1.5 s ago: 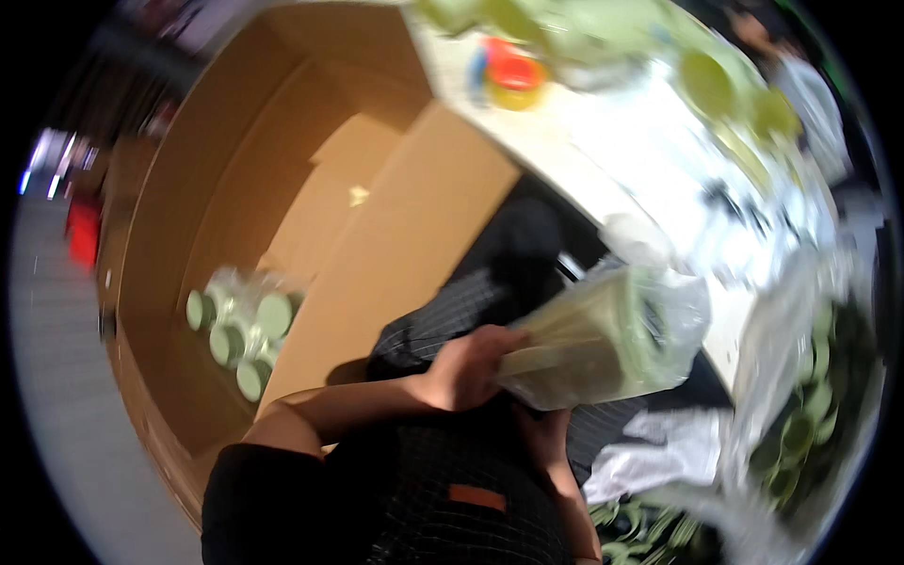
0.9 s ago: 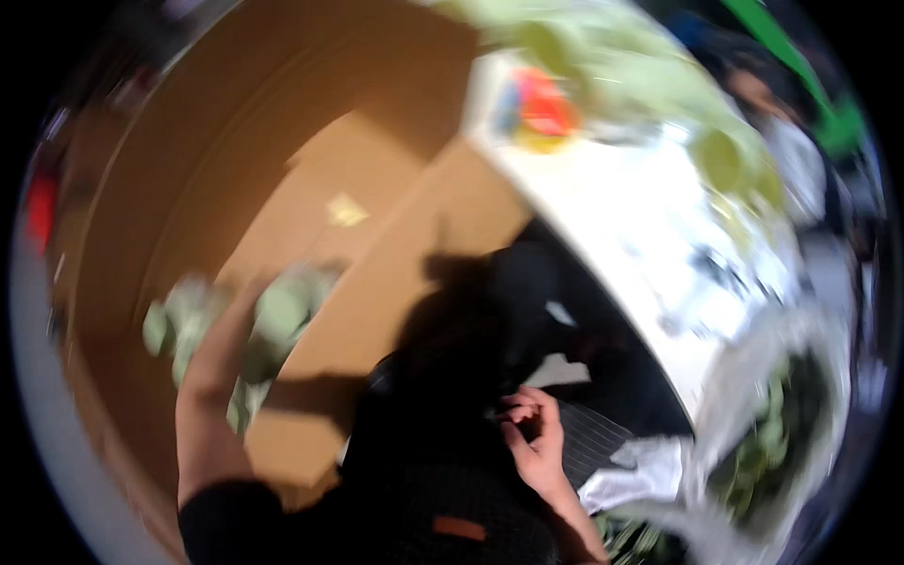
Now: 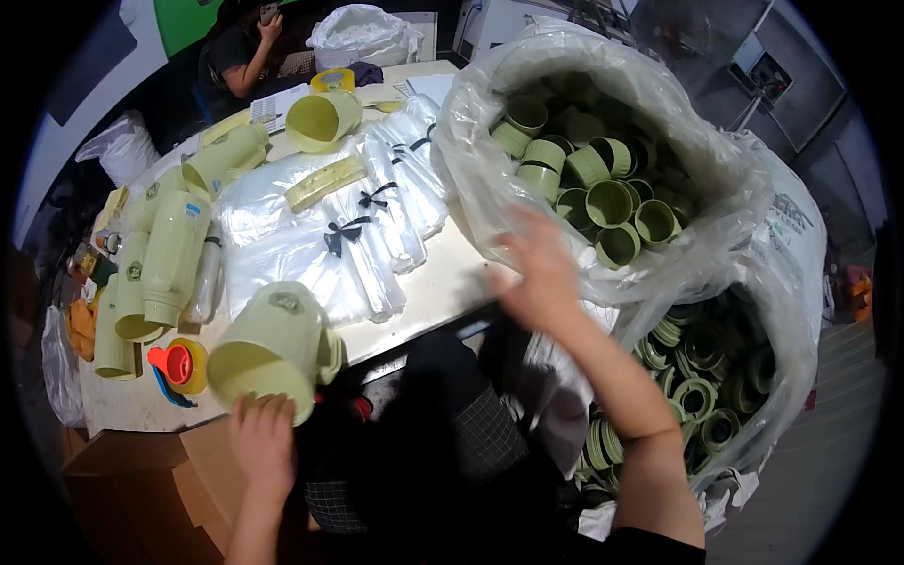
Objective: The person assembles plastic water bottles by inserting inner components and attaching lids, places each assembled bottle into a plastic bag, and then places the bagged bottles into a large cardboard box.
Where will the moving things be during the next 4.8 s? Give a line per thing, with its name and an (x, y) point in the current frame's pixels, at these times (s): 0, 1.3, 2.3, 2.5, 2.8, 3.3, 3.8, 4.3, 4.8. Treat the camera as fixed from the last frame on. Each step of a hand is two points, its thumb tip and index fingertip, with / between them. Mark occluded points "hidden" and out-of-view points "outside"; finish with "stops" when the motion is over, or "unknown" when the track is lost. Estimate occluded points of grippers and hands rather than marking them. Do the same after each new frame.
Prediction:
pale green bottle body with handle: (271, 346) (446, 451) (444, 483) (442, 475) (447, 475) (439, 481) (437, 464) (439, 453) (439, 453)
green cup-shaped cap: hidden (523, 517) (412, 530) (399, 530) (395, 526) (389, 518) (386, 503) hidden hidden
green base ring: hidden (641, 381) (469, 464) (461, 442) (461, 450) (456, 455) (464, 427) (459, 408) (459, 408)
clear plastic bag: hidden hidden hidden hidden hidden hidden hidden (324, 293) (386, 313)
left hand: (284, 416)/(286, 401) (400, 413)/(393, 388) (423, 483)/(414, 450) (461, 498)/(430, 462) (452, 495)/(418, 461) (446, 505)/(412, 466) (337, 339)/(335, 330) (317, 281)/(328, 289) (396, 336)/(401, 340)
right hand: (499, 269)/(502, 241) (621, 410)/(637, 384) (509, 484)/(490, 440) (488, 444)/(481, 403) (476, 447)/(472, 405) (486, 454)/(479, 418) (473, 428)/(451, 379) (432, 330)/(430, 332) (427, 335)/(423, 337)

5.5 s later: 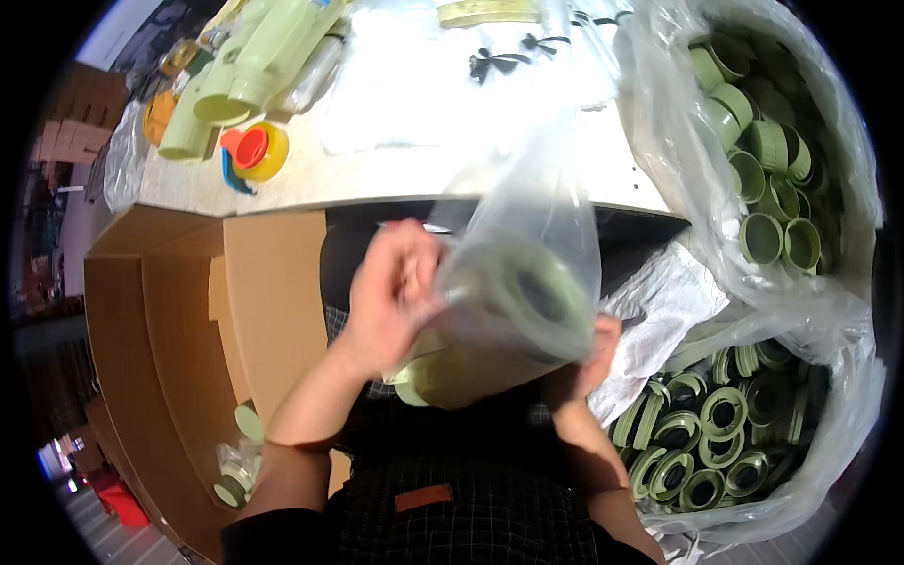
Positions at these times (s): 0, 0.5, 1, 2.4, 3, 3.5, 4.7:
pale green bottle body with handle: (480, 339) (256, 324) (259, 384) hidden (227, 389) stops
green cup-shaped cap: hidden (273, 466) (250, 374) (230, 367) stops
green base ring: (525, 297) (175, 249) hidden hidden hidden hidden hidden
clear plastic bag: (520, 254) (249, 301) hidden hidden hidden hidden hidden
pale green bottle body with handle: (287, 42) hidden hidden (451, 235) (394, 314) (383, 286) (463, 346)
green cup-shaped cap: hidden hidden hidden (580, 229) (466, 291) (533, 296) (393, 419)
left hand: (452, 292)/(440, 250) (216, 391)/(206, 365) (262, 378)/(262, 375) (413, 273)/(404, 257) (364, 282)/(361, 236) (286, 272)/(305, 260) (402, 348)/(408, 310)
right hand: (585, 330)/(578, 317) (395, 454)/(363, 411) (478, 356)/(474, 333) (615, 241)/(615, 195) (463, 302)/(496, 231) (538, 345)/(584, 238) (673, 370)/(682, 345)

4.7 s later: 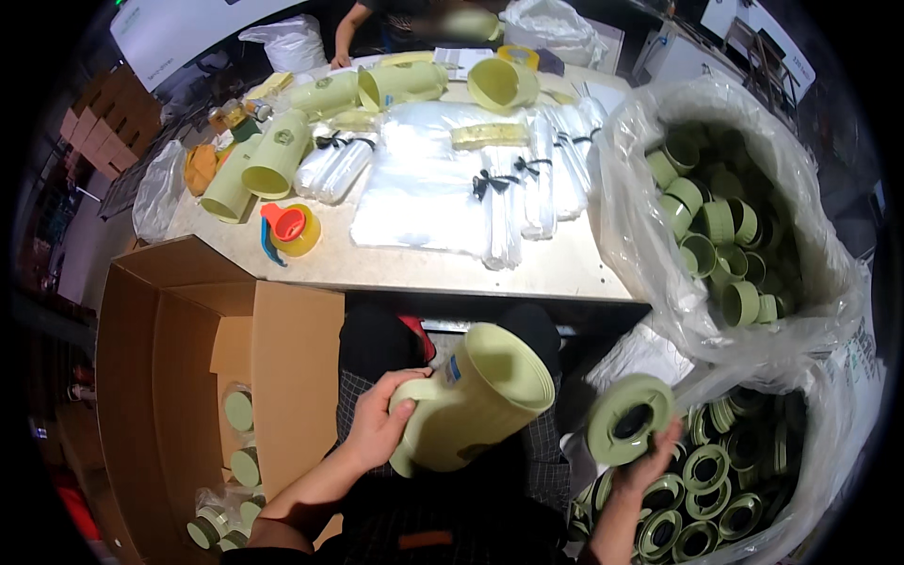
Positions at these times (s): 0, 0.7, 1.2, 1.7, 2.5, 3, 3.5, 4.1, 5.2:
pale green bottle body with handle: (466, 403) (483, 422) (461, 428) (465, 417) (477, 393) (487, 392) (487, 392) (438, 373) hidden
green cup-shaped cap: (403, 459) hidden hidden (355, 434) hidden hidden hidden hidden hidden
green base ring: (630, 420) (596, 359) (519, 401) (516, 372) (536, 366) (535, 366) (535, 366) (453, 318) hidden
clear plastic bag: hidden hidden hidden hidden (418, 200) (444, 200) (526, 296) (451, 346) hidden
pale green bottle body with handle: (501, 83) (501, 83) (501, 83) (501, 83) (501, 83) (501, 83) (501, 83) (501, 83) (520, 85)
left hand: (417, 398)/(424, 371) (429, 422)/(442, 402) (433, 423)/(440, 397) (459, 464)/(456, 414) (441, 231)/(438, 233) (479, 232)/(483, 239) (476, 294)/(475, 301) (390, 430)/(370, 394) (208, 332)/(189, 314)
right hand: (646, 428)/(653, 408) (594, 385)/(596, 360) (519, 456)/(523, 405) (524, 391)/(528, 367) (535, 344)/(526, 320) (516, 301)/(520, 298) (581, 309)/(584, 307) (448, 458)/(457, 414) (550, 91)/(552, 71)

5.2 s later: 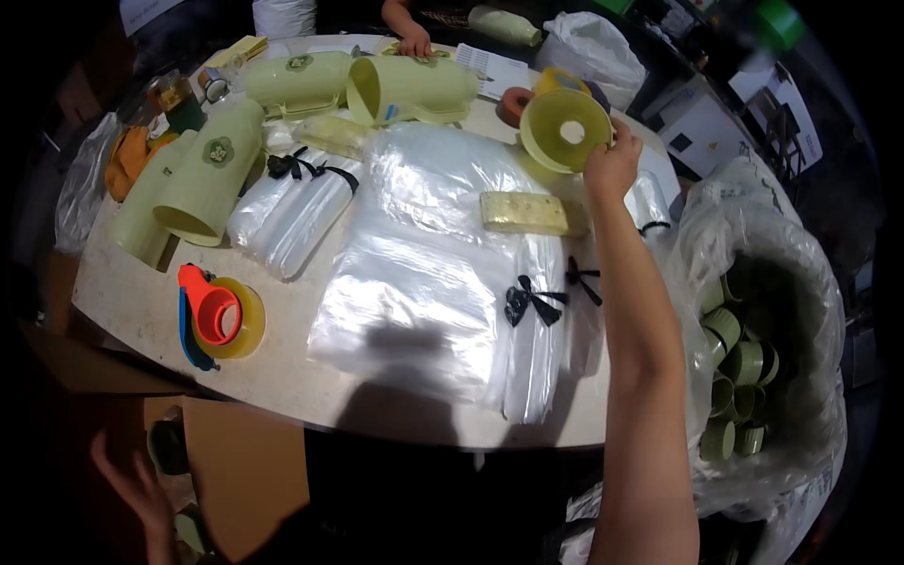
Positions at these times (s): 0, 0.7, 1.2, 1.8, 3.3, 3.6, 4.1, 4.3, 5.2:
pale green bottle body with handle: (565, 127) (484, 527) (486, 549) (491, 551) outside outside outside outside (494, 564)
green cup-shaped cap: hidden (725, 421) (586, 513) outside hidden hidden hidden hidden hidden
green base ring: hidden hidden hidden (593, 561) outside outside outside outside (559, 548)
left hand: (133, 449)/(107, 426) (412, 514)/(425, 505) outside/(388, 552) outside/(464, 545) outside outside outside outside (430, 342)/(419, 343)
right hand: (604, 148)/(614, 122) (711, 404)/(734, 400) (619, 534)/(607, 490) outside/(593, 560) outside outside/(551, 563) (554, 507)/(509, 526) (648, 479)/(580, 485) (520, 512)/(500, 494)

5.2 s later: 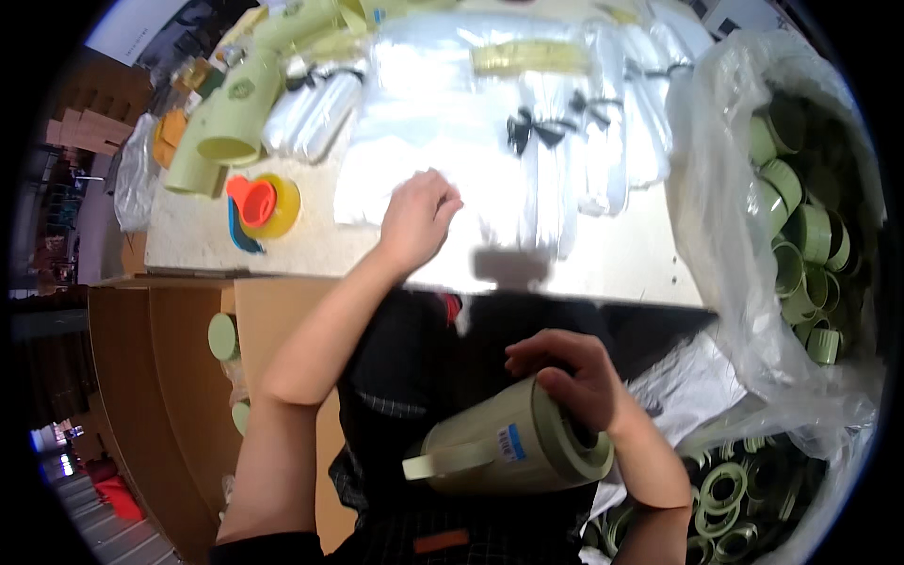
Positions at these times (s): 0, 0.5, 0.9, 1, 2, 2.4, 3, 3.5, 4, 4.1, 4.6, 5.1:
pale green bottle body with handle: (501, 441) (495, 442) (495, 442) (495, 442) (279, 474) hidden hidden hidden hidden hidden hidden hidden
green cup-shaped cap: hidden hidden (418, 472) (418, 472) (261, 461) (234, 474) stops
green base ring: (572, 428) (556, 412) (556, 412) (556, 412) hidden hidden hidden hidden hidden hidden hidden hidden
clear plastic bag: (417, 177) (503, 260) (565, 287) (556, 340) (281, 474) hidden hidden hidden hidden hidden hidden hidden
pale green bottle body with handle: hidden hidden hidden hidden (288, 150) (288, 150) (431, 243) (444, 344) (451, 521) (460, 516) (548, 495) (530, 495)
green cup-shaped cap: hidden hidden hidden hidden hidden hidden (781, 269) (641, 304) (596, 415) (576, 427) (459, 507) (433, 507)
green base ring: hidden hidden hidden hidden hidden hidden hidden hidden hidden hidden (709, 436) (687, 480)
left hand: (451, 196)/(443, 200) (535, 323)/(545, 306) (487, 321)/(486, 305) (474, 401)/(467, 355) (297, 482)/(297, 483) (244, 450)/(223, 441) (338, 292)/(321, 250) (324, 321)/(326, 286) (324, 444)/(317, 415) (299, 402)/(300, 379) (471, 467)/(462, 409) (452, 465)/(470, 436)
right hand: (533, 373)/(514, 350) (569, 318)/(568, 310) (639, 345)/(638, 342) (585, 410)/(584, 397) (405, 480)/(387, 453) (496, 344)/(512, 306) (755, 234)/(775, 227) (678, 307)/(640, 274) (636, 412)/(617, 357) (598, 441)/(602, 386) (712, 431)/(726, 415) (683, 475)/(708, 454)

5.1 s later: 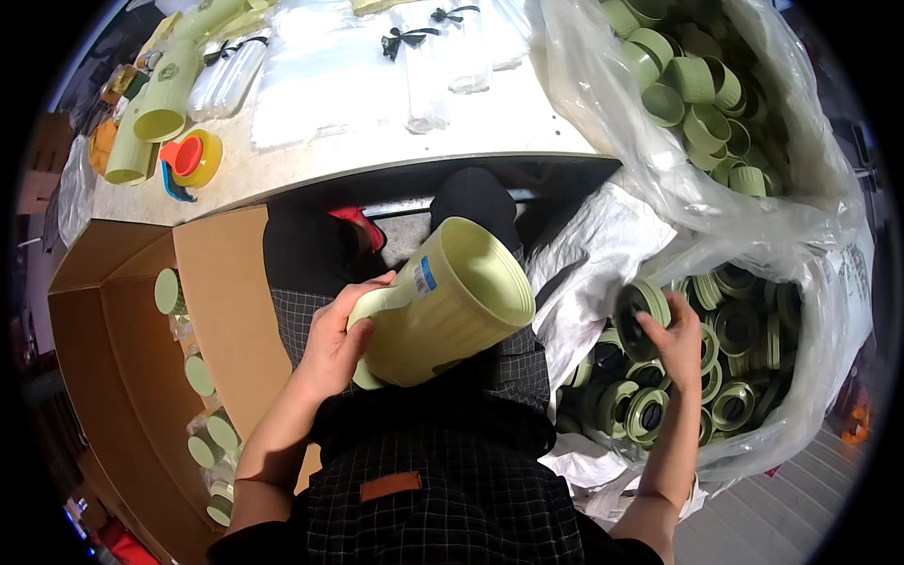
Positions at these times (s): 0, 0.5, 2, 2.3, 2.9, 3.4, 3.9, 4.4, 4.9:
pale green bottle body with handle: (445, 304) (383, 341) (418, 272) (418, 272) (418, 272) (167, 342) (219, 412) hidden hidden
green cup-shaped cap: (367, 374) hidden hidden hidden hidden (284, 394) (201, 412) hidden hidden
green base ring: (641, 319) (450, 302) (450, 204) (450, 204) (450, 204) (71, 342) hidden hidden hidden
clear plastic bag: hidden hidden (327, 101) (371, 122) (424, 208) (164, 331) (223, 411) hidden hidden
pale green bottle body with handle: (168, 92) (168, 92) (168, 92) (168, 92) (168, 92) (168, 92) (168, 92) (144, 119) (140, 67)
left hand: (373, 316)/(387, 289) (354, 332)/(377, 307) (339, 99)/(343, 108) (390, 123)/(401, 127) (374, 281)/(365, 221) (220, 405)/(205, 395) (242, 432)/(237, 425) (140, 166)/(132, 171) (110, 114)/(113, 112)
right hand: (637, 322)/(657, 298) (481, 383)/(477, 298) (485, 170)/(476, 167) (460, 143)/(465, 132) (497, 269)/(496, 272) (301, 431)/(250, 365) (350, 382)/(325, 352) (452, 150)/(454, 113) (701, 98)/(715, 78)

